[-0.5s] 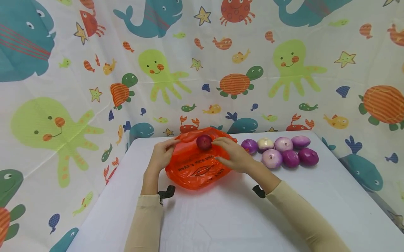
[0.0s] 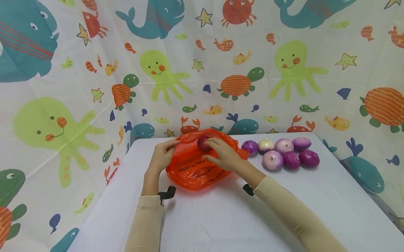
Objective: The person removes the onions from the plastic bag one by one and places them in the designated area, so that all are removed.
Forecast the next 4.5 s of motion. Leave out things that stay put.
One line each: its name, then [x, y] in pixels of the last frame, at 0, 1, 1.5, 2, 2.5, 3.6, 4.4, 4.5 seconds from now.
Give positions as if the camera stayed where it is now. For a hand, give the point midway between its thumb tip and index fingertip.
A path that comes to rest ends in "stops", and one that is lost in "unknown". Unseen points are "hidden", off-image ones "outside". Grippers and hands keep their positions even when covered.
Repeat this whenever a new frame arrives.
purple onion: [204, 143] [204, 144] [204, 143] [204, 143] [203, 144] [201, 153] [204, 151] [205, 151]

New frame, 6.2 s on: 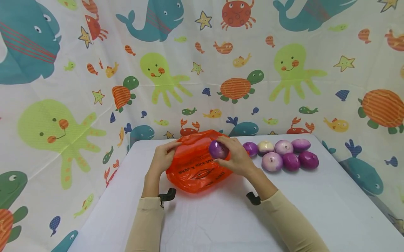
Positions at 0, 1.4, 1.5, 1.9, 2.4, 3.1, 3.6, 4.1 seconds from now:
purple onion: [218, 150] [250, 139] [252, 139] [255, 141] [256, 150] [253, 156] [251, 160] [251, 160]
right hand: [212, 150] [244, 140] [246, 140] [250, 141] [251, 150] [248, 157] [245, 161] [246, 161]

